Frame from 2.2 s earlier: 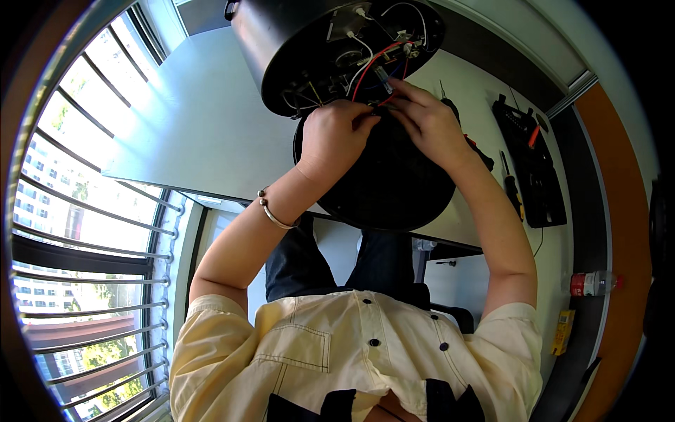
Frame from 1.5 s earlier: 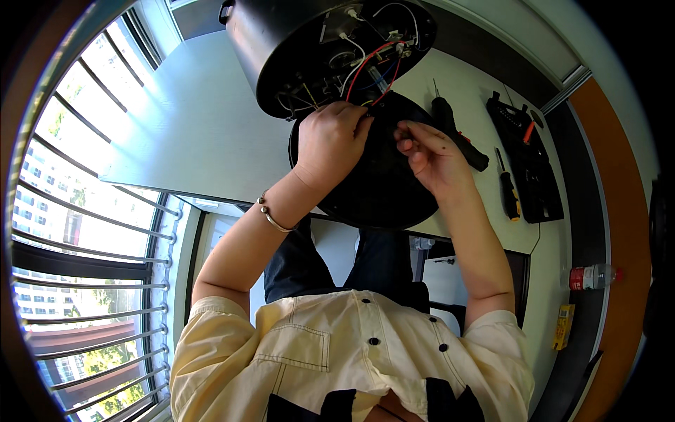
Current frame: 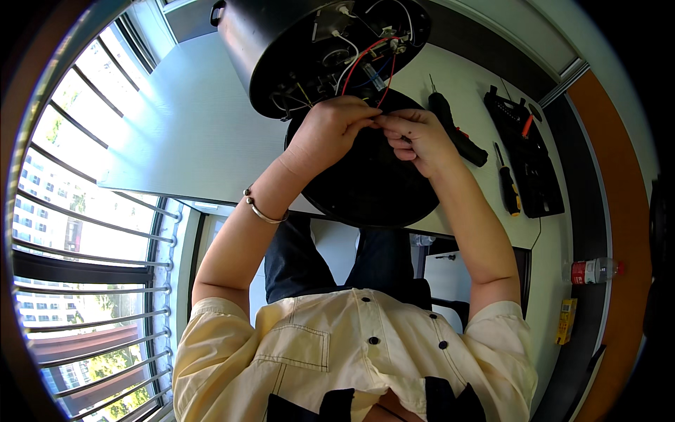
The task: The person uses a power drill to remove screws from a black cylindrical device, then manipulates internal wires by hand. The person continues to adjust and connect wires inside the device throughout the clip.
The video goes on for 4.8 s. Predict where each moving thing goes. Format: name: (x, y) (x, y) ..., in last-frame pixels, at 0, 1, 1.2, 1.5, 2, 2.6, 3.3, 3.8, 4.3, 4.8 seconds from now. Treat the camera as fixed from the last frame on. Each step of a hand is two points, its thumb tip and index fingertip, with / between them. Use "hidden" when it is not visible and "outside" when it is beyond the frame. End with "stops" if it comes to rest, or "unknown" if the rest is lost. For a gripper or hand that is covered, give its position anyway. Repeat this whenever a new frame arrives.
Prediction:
small metal screwdriver bit: hidden hidden hidden hidden hidden hidden (422, 142) (416, 151) (399, 153) (390, 159)
left hand: (365, 120)/(377, 108) (368, 125)/(372, 117) (366, 122)/(369, 113) (367, 122)/(371, 107) (376, 126)/(389, 113) (386, 122)/(387, 114) (385, 121)/(388, 109) (379, 129)/(390, 116) (368, 127)/(378, 109) (370, 125)/(376, 116)
right hand: (380, 121)/(375, 126) (378, 123)/(378, 128) (377, 120)/(375, 127) (378, 121)/(378, 126) (391, 124)/(390, 127) (399, 120)/(398, 124) (396, 112)/(394, 120) (394, 119)/(392, 128) (384, 116)/(381, 128) (380, 122)/(379, 129)

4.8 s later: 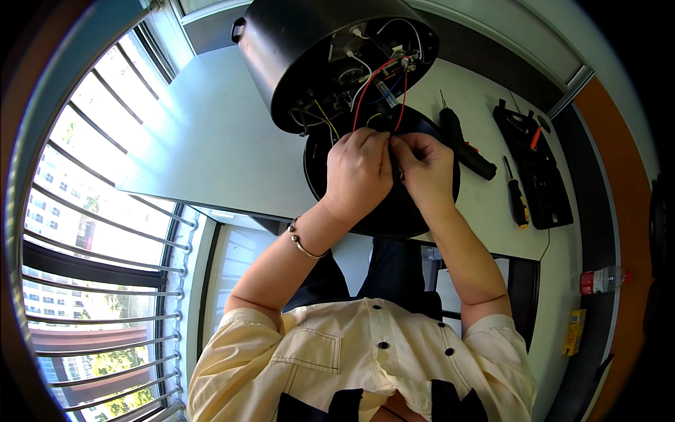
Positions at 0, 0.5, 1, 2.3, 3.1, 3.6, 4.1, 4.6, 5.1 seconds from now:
small metal screwdriver bit: (402, 174) hidden hidden hidden (446, 163) (440, 177) (429, 186) (423, 178) (425, 187)
thin red wire: (404, 100) (404, 101) (403, 96) (406, 96) (411, 97) (411, 99) (412, 104) (404, 105) (407, 117)
left hand: (383, 141)/(388, 133) (381, 143)/(384, 138) (381, 140)/(382, 132) (384, 141)/(401, 125) (407, 134)/(415, 124) (405, 141)/(414, 129) (400, 149)/(408, 133) (388, 162)/(400, 131) (368, 157)/(366, 131)
right hand: (392, 139)/(391, 145) (395, 143)/(395, 145) (397, 140)/(396, 143) (407, 138)/(405, 144) (424, 132)/(421, 137) (421, 144)/(413, 145) (414, 155)/(409, 147) (413, 156)/(403, 149) (426, 168)/(417, 158)

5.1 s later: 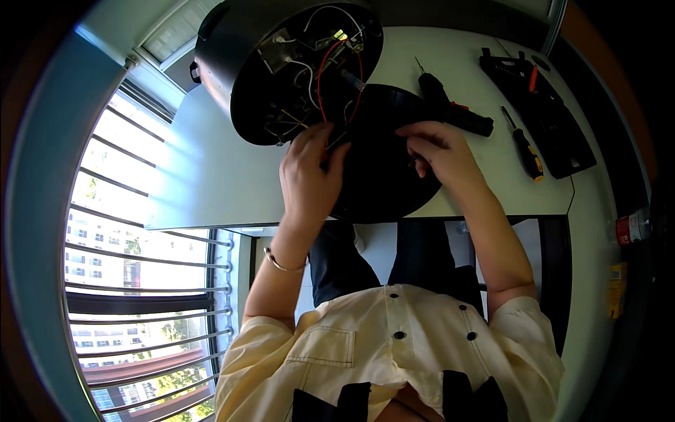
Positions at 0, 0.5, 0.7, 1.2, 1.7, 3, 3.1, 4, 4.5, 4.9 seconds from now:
small metal screwdriver bit: (412, 160) (386, 190) (380, 204) (453, 153) (459, 142) (461, 156) (462, 158) (437, 173) (433, 180) (406, 188)
round black base cover: (372, 155) (372, 155) (372, 155) (372, 155) (372, 155) (371, 152) (370, 153) (363, 169) stops
left hand: (343, 147)/(332, 123) (374, 212)/(377, 204) (369, 214)/(371, 208) (300, 156)/(297, 129) (303, 142)/(296, 114) (323, 198)/(316, 195) (316, 198)/(311, 192) (297, 205)/(293, 204) stops
right hand: (408, 141)/(397, 133) (396, 193)/(389, 180) (388, 210)/(384, 197) (446, 158)/(449, 148) (457, 150)/(461, 138) (464, 169)/(464, 153) (464, 170)/(464, 156) (445, 186)/(442, 171) (441, 191)/(439, 177) (423, 195)/(416, 181)

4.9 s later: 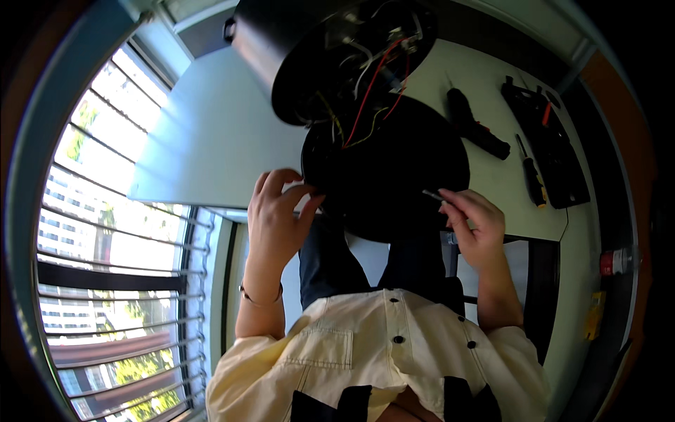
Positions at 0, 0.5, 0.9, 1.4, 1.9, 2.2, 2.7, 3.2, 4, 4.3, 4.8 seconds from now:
small metal screwdriver bit: (432, 195) (438, 168) (440, 160) hidden hidden hidden hidden hidden hidden hidden hidden
left hand: (317, 197)/(311, 190) (364, 166)/(365, 143) (413, 163)/(418, 156) (409, 138)/(411, 131) (399, 59)/(409, 39) (390, 55)/(392, 38) (395, 52)/(399, 35) (396, 63)/(396, 40) (393, 65)/(396, 47) (396, 64)/(402, 46) (411, 62)/(412, 76)
right hand: (447, 205)/(444, 190) (452, 180)/(446, 166) (449, 174)/(447, 161) (443, 153)/(444, 147) (423, 74)/(428, 85) (415, 69)/(420, 79) (413, 67)/(418, 77) (413, 76)/(415, 78) (415, 58)/(401, 69) stops

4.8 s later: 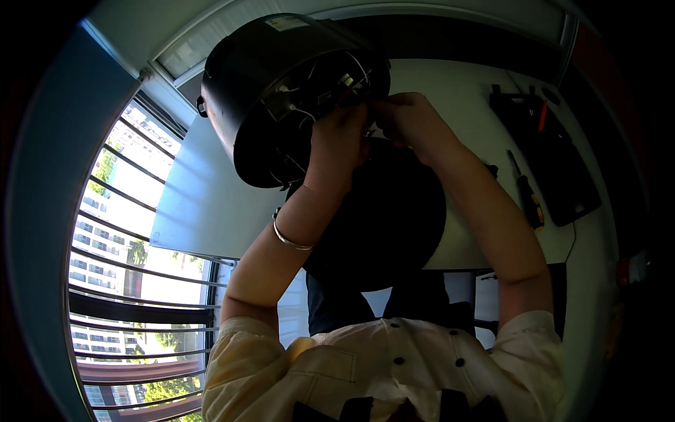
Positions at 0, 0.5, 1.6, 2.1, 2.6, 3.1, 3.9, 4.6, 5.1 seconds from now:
left hand: (365, 108)/(371, 123) (368, 100)/(369, 105) (367, 95)/(378, 97) (367, 93)/(368, 101) (366, 91)/(371, 95) (379, 114)/(381, 108) (239, 122)/(250, 67) stops
right hand: (369, 99)/(367, 116) (375, 109)/(383, 104) (381, 97)/(380, 113) (374, 98)/(379, 113) (375, 94)/(373, 114) (381, 95)/(377, 109) (368, 104)/(370, 118) (377, 102)/(382, 106) (376, 92)/(376, 101)

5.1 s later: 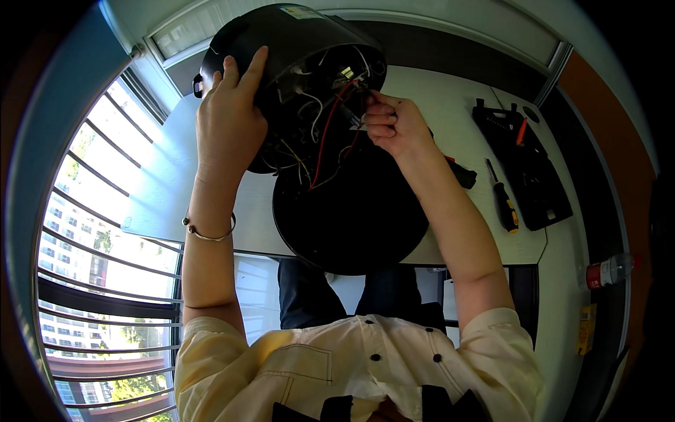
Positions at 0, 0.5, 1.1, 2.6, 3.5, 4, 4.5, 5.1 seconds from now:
small metal screwdriver bit: (367, 94) (365, 92) hidden (364, 87) (362, 82) (366, 88) (363, 131) (379, 222)
left hand: (240, 99)/(265, 48) (239, 100)/(264, 49) (241, 99)/(265, 48) (245, 94)/(270, 48) (247, 93)/(270, 45) (245, 93)/(269, 47) (246, 105)/(249, 46) (369, 225)/(376, 222)
right hand: (373, 91)/(372, 99) (371, 91)/(354, 95) (369, 95)/(375, 101) (373, 87)/(360, 95) (372, 83)/(358, 95) (374, 85)/(354, 94) (374, 132)/(366, 132) (379, 232)/(377, 221)

